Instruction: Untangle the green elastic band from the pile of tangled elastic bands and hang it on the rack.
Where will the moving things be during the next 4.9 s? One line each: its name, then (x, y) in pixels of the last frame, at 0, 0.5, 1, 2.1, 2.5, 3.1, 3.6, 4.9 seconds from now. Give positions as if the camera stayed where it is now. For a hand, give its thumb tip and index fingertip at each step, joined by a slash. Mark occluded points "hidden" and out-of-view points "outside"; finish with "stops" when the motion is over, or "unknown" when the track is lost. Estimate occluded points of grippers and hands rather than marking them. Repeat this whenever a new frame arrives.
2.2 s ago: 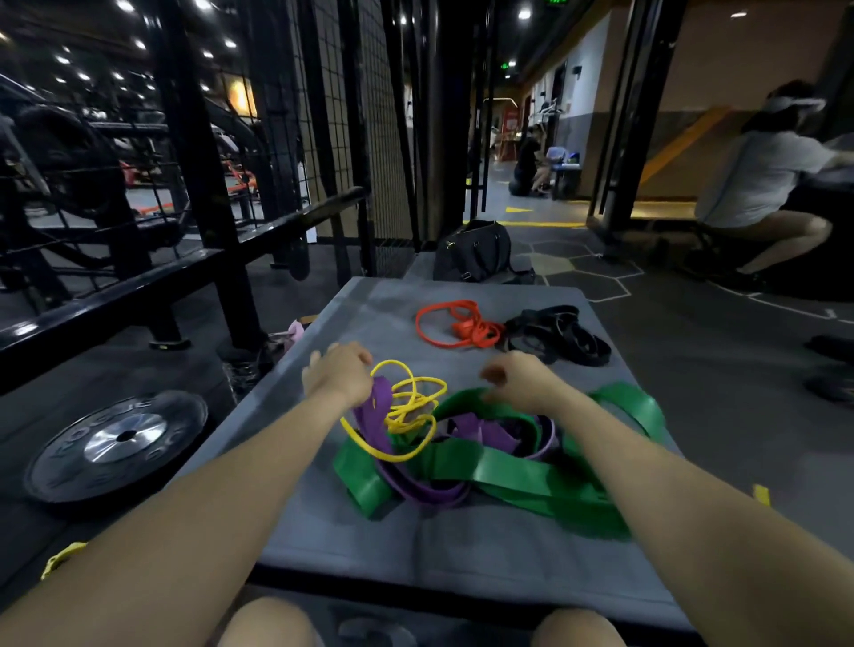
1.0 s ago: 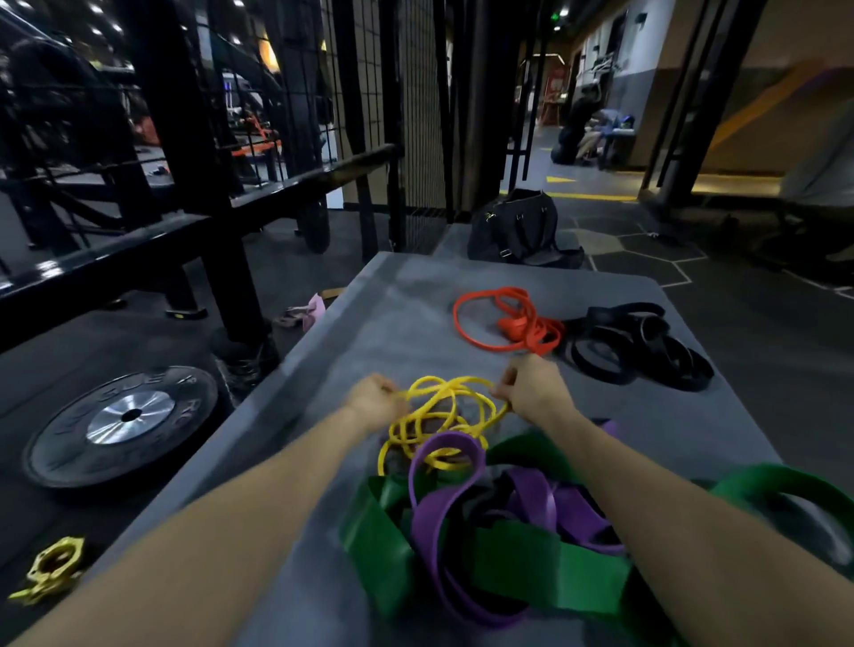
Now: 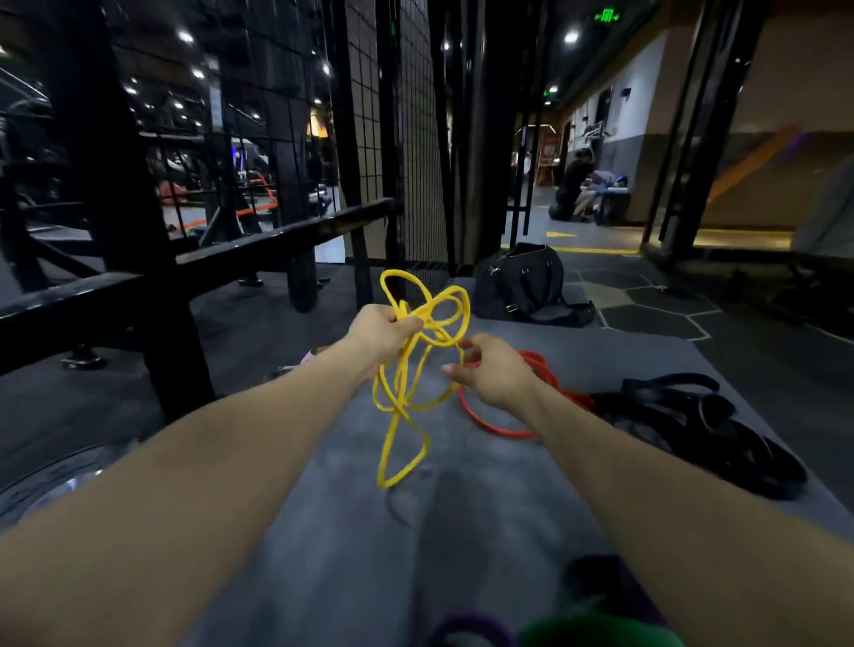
thin yellow elastic band: (415, 354) (405, 416) stops
wide green elastic band: (594, 634) (594, 634) (594, 634) (545, 547) (654, 607) (616, 585) (652, 615) outside
purple elastic band: (474, 630) (474, 630) (474, 630) outside outside outside outside outside
left hand: (420, 322)/(408, 337) (402, 392)/(382, 407) (457, 500)/(444, 497) outside outside/(296, 583) (357, 646)/(378, 605) outside outside
right hand: (440, 366)/(455, 344) (439, 409)/(453, 386) (522, 504)/(538, 471) outside outside (560, 610)/outside outside outside/(844, 510)

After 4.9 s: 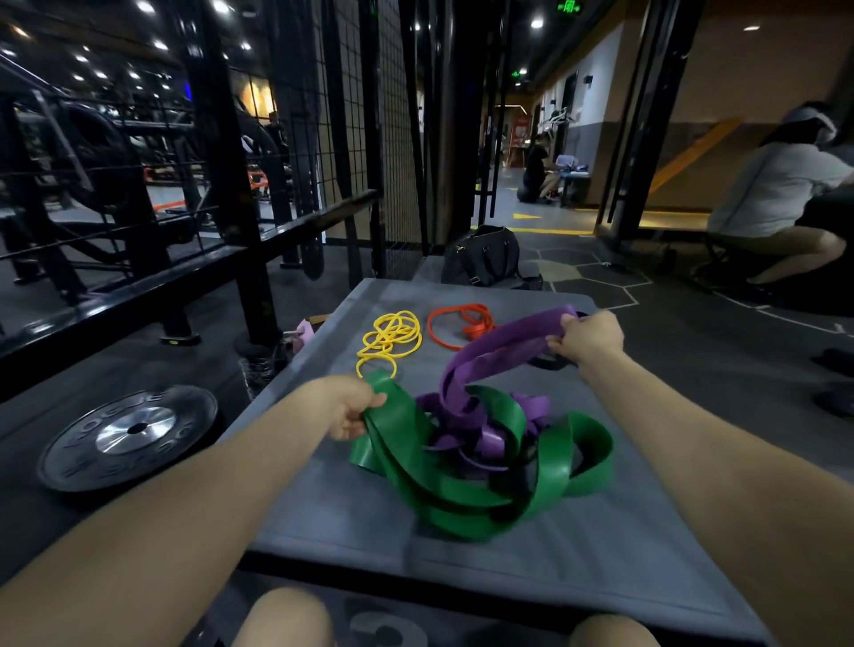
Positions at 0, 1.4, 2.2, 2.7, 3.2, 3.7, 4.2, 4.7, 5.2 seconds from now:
wide green elastic band: (460, 487) (485, 499) (429, 471) (409, 469) (398, 470) (406, 476) (409, 479) (408, 477) (397, 473)
purple elastic band: (487, 394) (513, 410) (487, 398) (464, 407) (462, 401) (454, 399) (486, 391) (473, 417) (463, 425)
left hand: (383, 399)/(381, 404) (486, 410)/(486, 410) (396, 287)/(386, 305) (373, 328)/(368, 328) (371, 330)/(364, 338) (368, 321)/(362, 330) (329, 347)/(301, 367) (337, 344)/(320, 356) (321, 339)/(307, 356)
right hand: (560, 320)/(564, 331) (628, 365)/(621, 370) (596, 335)/(596, 331) (507, 355)/(491, 347) (407, 392)/(434, 371) (437, 361)/(438, 349) (507, 321)/(509, 316) (493, 350)/(472, 336) (437, 389)/(438, 370)

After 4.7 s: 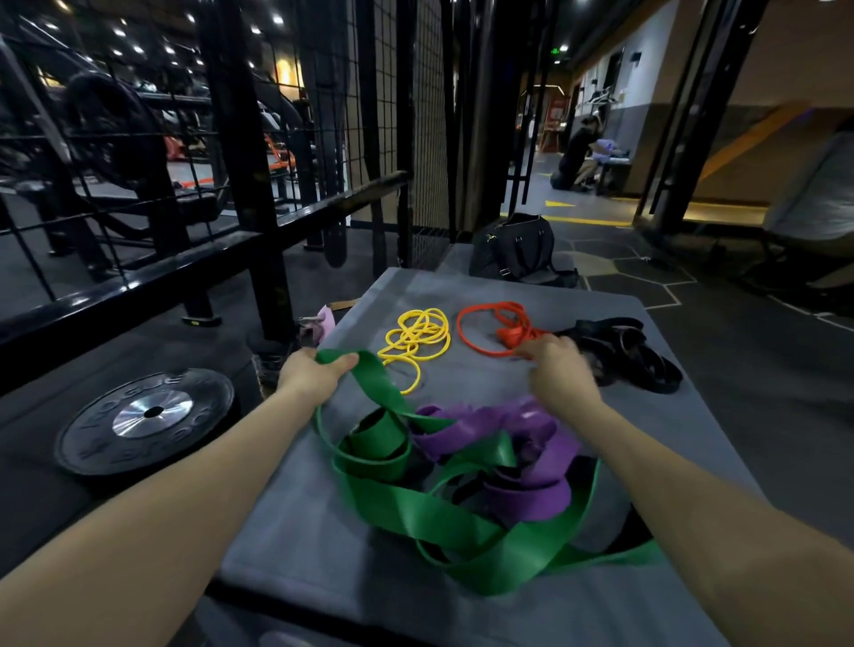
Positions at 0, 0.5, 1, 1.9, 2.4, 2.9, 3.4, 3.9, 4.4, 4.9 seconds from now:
purple elastic band: (514, 447) (502, 456) (515, 445) (520, 432) (507, 458) (506, 444) (514, 409) (535, 414) (522, 447) (528, 456)
left hand: (359, 353)/(339, 363) (341, 346)/(325, 363) (340, 374)/(301, 385) (376, 355)/(331, 354) (387, 375)/(351, 388) (391, 370)/(379, 366) (403, 342)/(383, 369) (372, 337)/(355, 349) (404, 363)/(391, 380) (386, 354)/(365, 381)
right hand: (542, 369)/(516, 349) (472, 411)/(475, 387) (550, 371)/(547, 373) (626, 382)/(616, 374) (455, 402)/(466, 407) (435, 411)/(447, 390) (531, 326)/(543, 329) (584, 300)/(591, 297) (540, 380)/(542, 362) (475, 407)/(472, 384)

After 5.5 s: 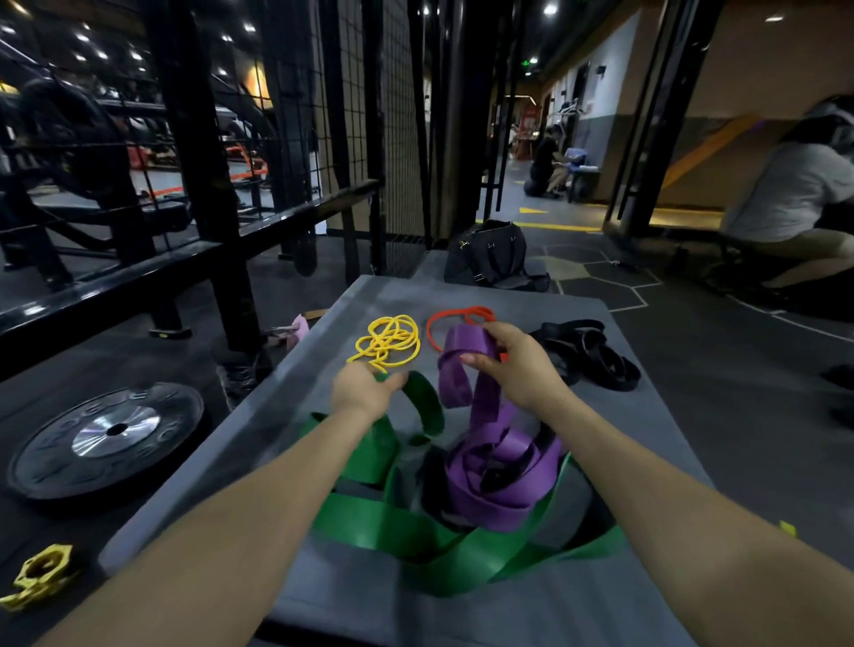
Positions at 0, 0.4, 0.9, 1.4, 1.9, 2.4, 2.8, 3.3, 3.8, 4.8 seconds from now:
wide green elastic band: (407, 523) (394, 520) (375, 499) (370, 500) (355, 501) (274, 523) (310, 528) (358, 491) (360, 478) (366, 417)
left hand: (406, 372)/(390, 388) (343, 372)/(324, 373) (307, 394)/(299, 389) (307, 475)/(309, 475) (282, 465)/(284, 476) (117, 395)/(142, 408) (197, 400)/(211, 430) (285, 507)/(248, 482) (219, 446)/(219, 434) (272, 307)/(281, 301)
right hand: (460, 356)/(466, 335) (502, 373)/(520, 355) (392, 421)/(398, 392) (354, 502)/(370, 471) (393, 554)/(385, 498) (294, 535)/(291, 475) (314, 493)/(327, 439) (386, 451)/(408, 419) (380, 452)/(404, 425) (368, 356)/(383, 305)

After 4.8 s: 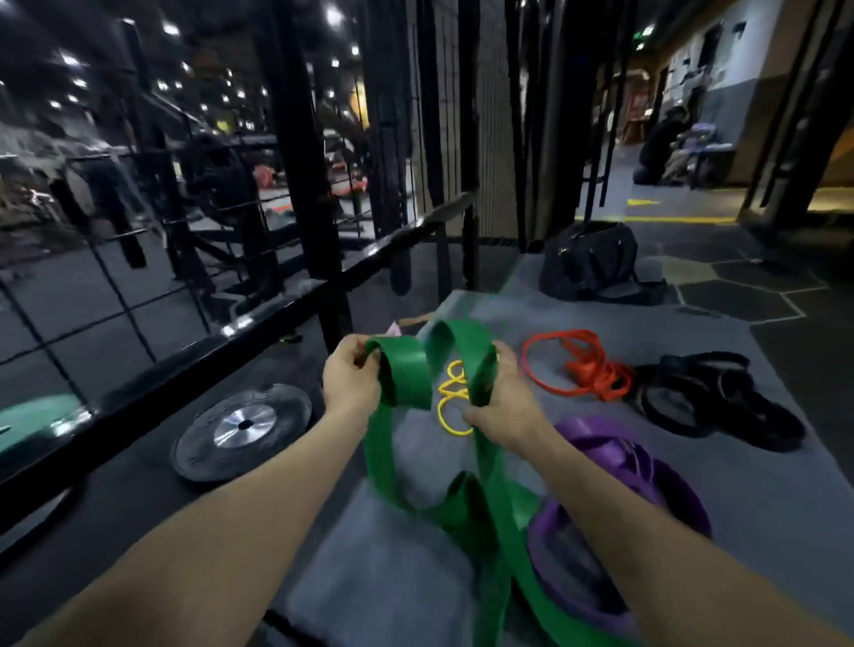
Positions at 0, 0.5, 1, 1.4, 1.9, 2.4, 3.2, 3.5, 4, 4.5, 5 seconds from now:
wide green elastic band: (460, 474) (338, 241) hidden hidden hidden hidden hidden hidden hidden hidden hidden
left hand: (370, 353)/(378, 348) (274, 125)/(286, 109) unknown
right hand: (463, 408)/(479, 353) (384, 206)/(372, 196) unknown

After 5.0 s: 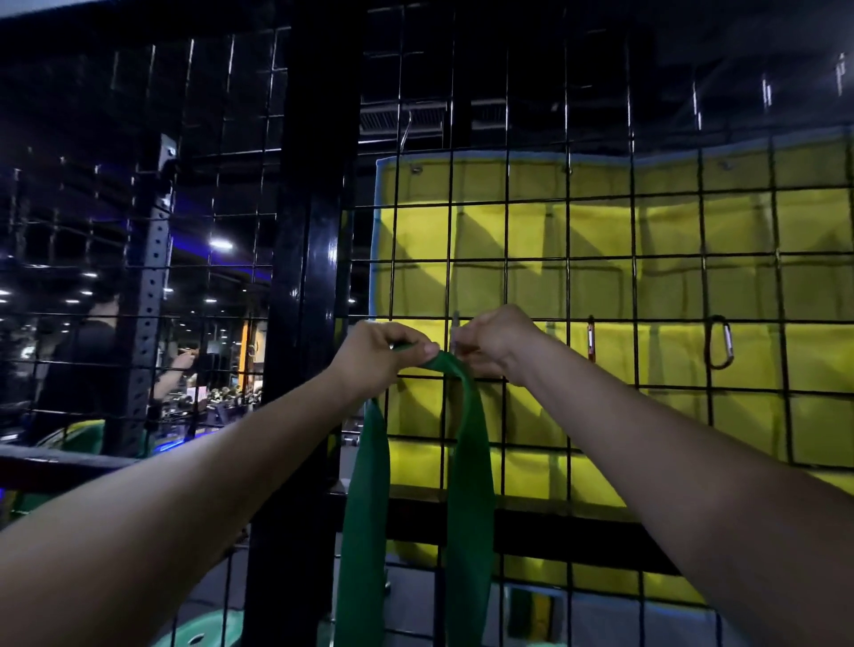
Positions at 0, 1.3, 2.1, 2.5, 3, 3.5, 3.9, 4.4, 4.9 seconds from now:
wide green elastic band: (464, 494) (468, 455) (470, 472) (473, 468) (474, 461) (462, 450) (455, 452) (463, 461) (470, 447)
left hand: (436, 347)/(435, 349) (436, 329)/(438, 328) (448, 324)/(444, 333) (444, 333)/(439, 341) (449, 314)/(446, 315) (445, 312)/(443, 312) (444, 312)/(441, 311) (443, 345)/(444, 335) (441, 326)/(446, 323)
right hand: (447, 336)/(452, 340) (437, 333)/(457, 339) (454, 334)/(456, 343) (431, 330)/(454, 337) (446, 325)/(457, 340) (443, 323)/(454, 336) (443, 330)/(454, 340) (432, 325)/(454, 337) (441, 325)/(457, 337)

